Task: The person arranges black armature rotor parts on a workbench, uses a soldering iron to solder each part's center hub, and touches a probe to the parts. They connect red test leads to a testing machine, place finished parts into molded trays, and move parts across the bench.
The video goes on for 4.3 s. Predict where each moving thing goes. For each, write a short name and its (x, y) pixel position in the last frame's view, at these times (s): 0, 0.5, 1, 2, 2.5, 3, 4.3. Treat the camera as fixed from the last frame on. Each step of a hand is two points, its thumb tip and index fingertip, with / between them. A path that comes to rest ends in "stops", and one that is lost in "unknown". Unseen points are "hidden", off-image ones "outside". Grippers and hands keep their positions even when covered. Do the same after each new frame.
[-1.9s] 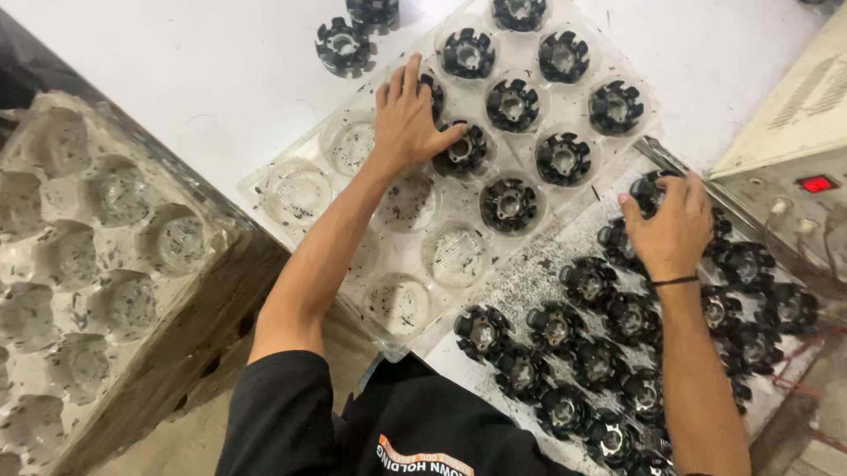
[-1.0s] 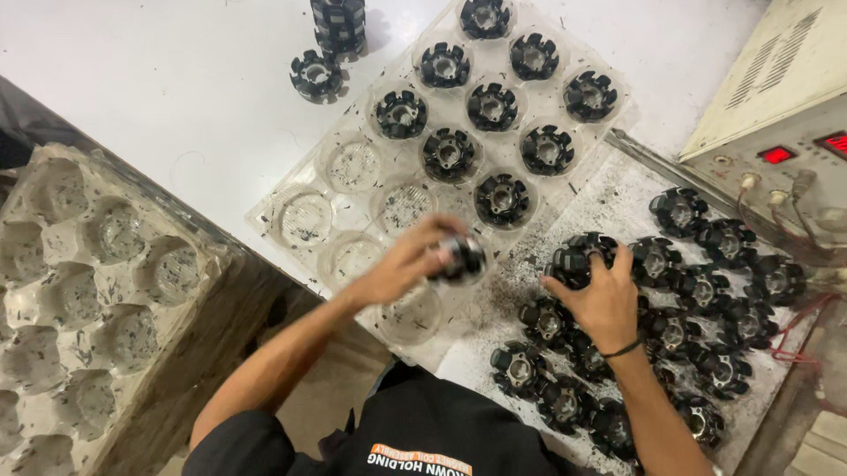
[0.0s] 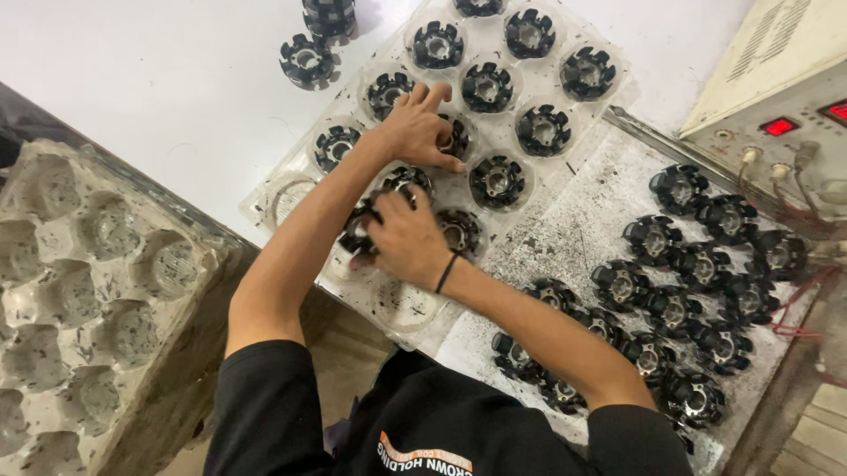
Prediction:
soldering iron with teal collar: hidden hidden hidden hidden outside outside (546, 367)
black rotor: (450, 136) (446, 291) (487, 321) stops
black rotor: (364, 227) (353, 251) stops
black rotor: (549, 299) (541, 297) (471, 274) (404, 293) stops
black rotor: (516, 354) (516, 354) (518, 361) (295, 203) stops
left hand: (464, 169)/(440, 148) (450, 337)/(438, 300) (505, 379)/(518, 348) (357, 236)/(343, 210) (375, 219)/(363, 197) (374, 269)/(351, 223) (472, 361)/(476, 305)
right hand: (361, 262)/(368, 218) (534, 313)/(511, 283) (482, 317)/(451, 274) (476, 369)/(490, 335) (612, 399)/(618, 389) outside (546, 394)/(542, 379)

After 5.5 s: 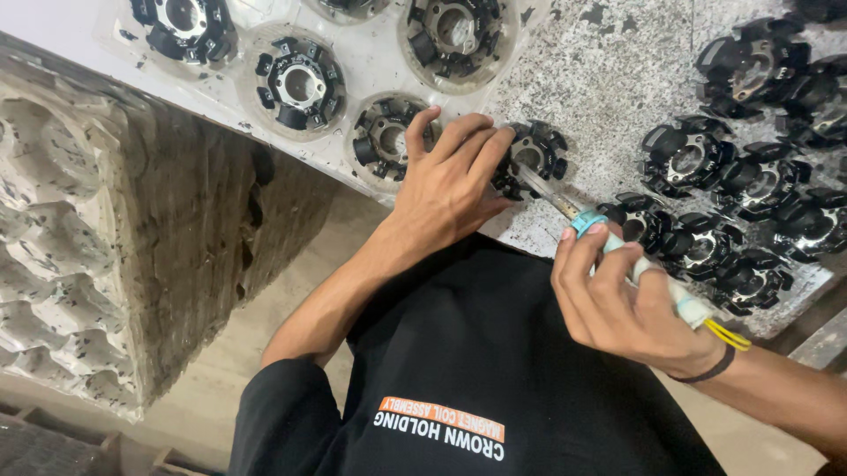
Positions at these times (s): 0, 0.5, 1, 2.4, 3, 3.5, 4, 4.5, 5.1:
soldering iron with teal collar: (602, 235) (599, 235) (581, 238) (846, 367) stops
clear molded tray: (53, 238) (53, 238) (53, 238) (53, 238) outside (7, 281) outside outside outside
black rotor: hidden hidden hidden hidden hidden (795, 0) outside (750, 3) outside
black rotor: hidden hidden hidden (783, 7) (783, 7) (751, 38) (746, 31) (725, 36) outside
left hand: (504, 212)/(509, 132) (510, 210)/(523, 116) (511, 210)/(523, 115) outside (153, 132)/(145, 134) (148, 142)/(146, 141) outside unknown
right hand: (612, 227)/(586, 221) (586, 247)/(607, 227) (569, 248)/(589, 231) outside outside (734, 39)/(815, 1) (722, 49)/outside (688, 63)/(772, 12) (741, 17)/outside

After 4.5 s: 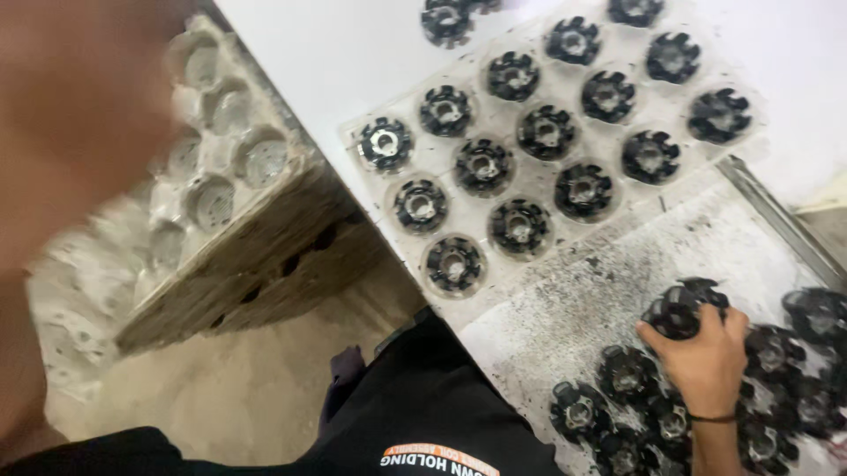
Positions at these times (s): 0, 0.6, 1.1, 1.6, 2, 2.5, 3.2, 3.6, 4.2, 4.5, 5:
clear molded tray: (79, 304) (496, 157) (535, 144) (550, 128) stops
black rotor: (699, 301) (735, 293) (746, 61) outside stops
black rotor: (682, 311) (712, 302) (728, 78) (672, 52) (688, 50) stops
black rotor: (664, 319) (695, 311) (734, 111) stops
black rotor: hidden (627, 375) (627, 375) (627, 375) (627, 375) (620, 377) (630, 314) (588, 16) (582, 29) stops
black rotor: hidden hidden hidden hidden (822, 313) (784, 348) (747, 372) (709, 128) (552, 123) stops
black rotor: hidden hidden hidden hidden hidden hidden (722, 368) (684, 147) (619, 88) stops
black rotor: hidden hidden hidden hidden hidden (695, 376) (699, 366) (659, 159) (660, 149) stops
left hand: (284, 77)/(260, 21) (648, 138)/(660, 102) (631, 86)/(682, 6) (652, 59)/outside (656, 81)/(673, 17) (556, 364)/(597, 368) (583, 317)/(597, 305) (602, 55)/(582, 21) (544, 90)/(510, 73) (530, 108)/(503, 59) (604, 396)/(635, 408)
right hand: (641, 328)/(694, 324) (674, 311)/(706, 294) (666, 89)/(728, 65) (667, 25)/(671, 3) (741, 298)/(810, 302) (718, 315)/(764, 337) (671, 365)/(716, 366) (633, 173)/(688, 144) (523, 148)/(559, 124) (757, 344)/(788, 330) outside

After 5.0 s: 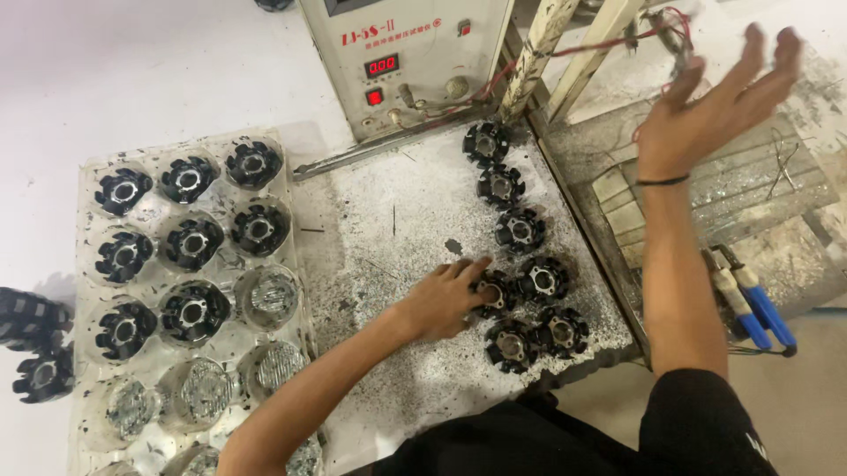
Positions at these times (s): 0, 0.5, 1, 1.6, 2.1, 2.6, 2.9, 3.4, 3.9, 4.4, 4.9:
clear molded tray: (195, 315) (195, 315) (195, 315) (195, 315) (195, 315) (195, 315) (195, 315) (195, 315) (195, 315) (206, 282) (79, 83)
black rotor: (123, 190) (123, 190) (123, 190) (123, 190) (123, 190) (123, 190) (123, 190) (123, 190) (123, 190) (99, 180) hidden
black rotor: (188, 178) (188, 178) (188, 178) (188, 178) (188, 178) (188, 178) (188, 178) (188, 178) (188, 178) (161, 164) hidden
black rotor: (253, 164) (253, 164) (253, 164) (253, 164) (253, 164) (253, 164) (253, 164) (253, 164) (253, 164) (225, 147) hidden
black rotor: (123, 254) (123, 254) (123, 254) (123, 254) (123, 254) (123, 254) (123, 254) (123, 254) (123, 254) (104, 241) hidden
black rotor: (193, 312) (193, 312) (193, 312) (193, 312) (193, 312) (193, 312) (193, 312) (193, 312) (193, 312) (203, 276) (84, 74)
black rotor: (192, 242) (192, 242) (192, 242) (192, 242) (192, 242) (192, 242) (192, 242) (192, 242) (192, 242) (172, 223) hidden
black rotor: (259, 229) (259, 229) (259, 229) (259, 229) (259, 229) (259, 229) (259, 229) (259, 229) (259, 229) (237, 204) hidden
black rotor: (124, 331) (124, 331) (124, 331) (124, 331) (124, 331) (124, 331) (124, 331) (124, 331) (124, 331) (140, 297) hidden
black rotor: (492, 294) (504, 338) (445, 299) (149, 368) (130, 393) (124, 407) (124, 407) (124, 407) (124, 407) (148, 371) (44, 141)
black rotor: (486, 143) (501, 176) (545, 207) (281, 363) (206, 460) (209, 471) (209, 471) (209, 471) (209, 471) (246, 421) (131, 175)
black rotor: (500, 185) (519, 204) (536, 220) (271, 378) (196, 392) (196, 392) (196, 392) (196, 392) (196, 392) (221, 348) (97, 128)
black rotor: (520, 230) (520, 230) (524, 233) (267, 390) (271, 374) (271, 374) (271, 374) (271, 374) (271, 374) (295, 327) (157, 115)
black rotor: hidden hidden hidden (267, 295) (267, 295) (267, 295) (267, 295) (267, 295) (267, 295) (270, 259) (137, 64)
black rotor: (543, 279) (543, 279) (543, 279) hidden hidden (554, 264) (548, 265) (505, 274) (267, 475) (313, 404) (185, 163)
black rotor: (561, 332) (561, 332) (561, 332) (561, 332) (561, 332) (561, 332) (579, 312) (122, 461) (156, 471) (182, 442) (83, 186)
left hand: (476, 319)/(492, 295) (508, 383)/(498, 345) (456, 326)/(448, 306) (215, 353)/(168, 359) (151, 373)/(153, 380) (368, 310)/(369, 295) (582, 354)/(598, 322) (188, 419)/(157, 430) outside (265, 413)/(232, 452) (152, 170)/(126, 193)
right hand: (660, 63)/(671, 51) (472, 197)/(497, 171) (519, 247)/(553, 220) (302, 389)/(290, 355) (248, 461)/(223, 428) (543, 268)/(538, 230) (545, 269)/(546, 232) (489, 281)/(494, 245) (323, 433)/(300, 419) (307, 202)/(317, 197) (301, 197)/(299, 176)

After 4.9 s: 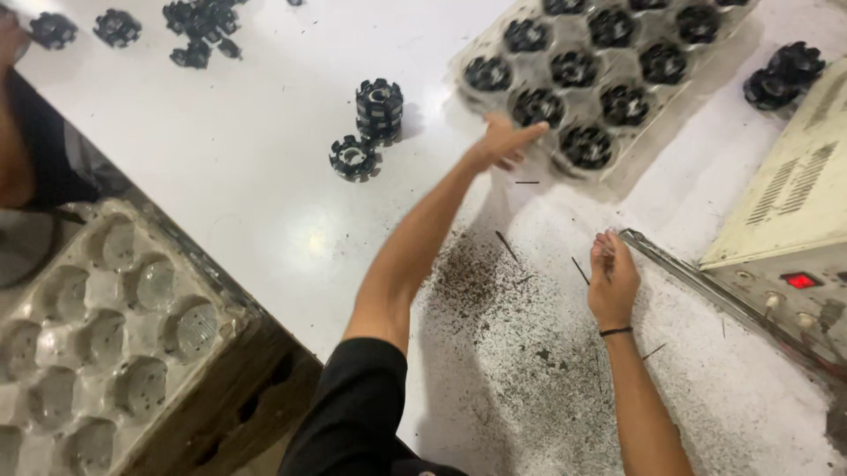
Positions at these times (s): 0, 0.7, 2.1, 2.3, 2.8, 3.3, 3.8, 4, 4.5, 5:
clear molded tray: (609, 33) (594, 52) hidden hidden hidden hidden hidden hidden hidden hidden
black rotor: (585, 145) (614, 84) hidden hidden hidden hidden hidden hidden hidden hidden
black rotor: (353, 156) (513, 207) (557, 313) (557, 313) (594, 461) (616, 454) stops
black rotor: (379, 97) (529, 189) (636, 475) outside outside outside outside stops
black rotor: (380, 114) (524, 198) (709, 436) stops
black rotor: (381, 128) (518, 203) (603, 359) (615, 372) (620, 374) (627, 379) (642, 386) stops
left hand: (552, 121)/(504, 107) (531, 206)/(534, 158) (592, 390)/(603, 360) (600, 395)/(609, 349) outside/(575, 446) (598, 400)/(615, 378) (438, 254)/(440, 239) (405, 244)/(411, 238) (389, 213)/(388, 214) (536, 441)/(555, 456)
right hand: (595, 240)/(608, 223) (558, 251)/(589, 209) outside outside (611, 435)/(614, 406) (565, 475)/(592, 461) outside outside outside outside

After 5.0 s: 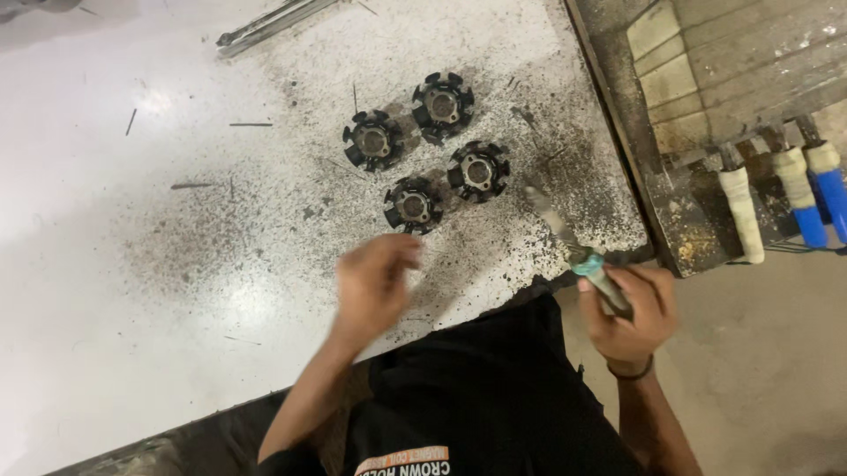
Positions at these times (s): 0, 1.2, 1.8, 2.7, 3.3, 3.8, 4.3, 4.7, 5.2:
soldering iron with teal collar: (589, 267) (570, 236) (548, 223) (548, 136) (547, 105) (481, 158) (425, 145) (504, 234) (507, 250)
left hand: (389, 259)/(404, 252) (458, 217)/(466, 193) (474, 218)/(481, 188) (443, 144)/(447, 131) (405, 153)/(412, 129) (375, 175)/(378, 157) (395, 163)/(395, 148) (400, 239)/(407, 217) (412, 241)/(417, 223)
right hand: (591, 278)/(613, 270) (579, 247)/(576, 219) (553, 232)/(556, 202) (563, 142)/(568, 126) (557, 107)/(554, 89) (499, 161)/(502, 141) (442, 150)/(445, 129) (522, 237)/(522, 212) (518, 256)/(526, 232)

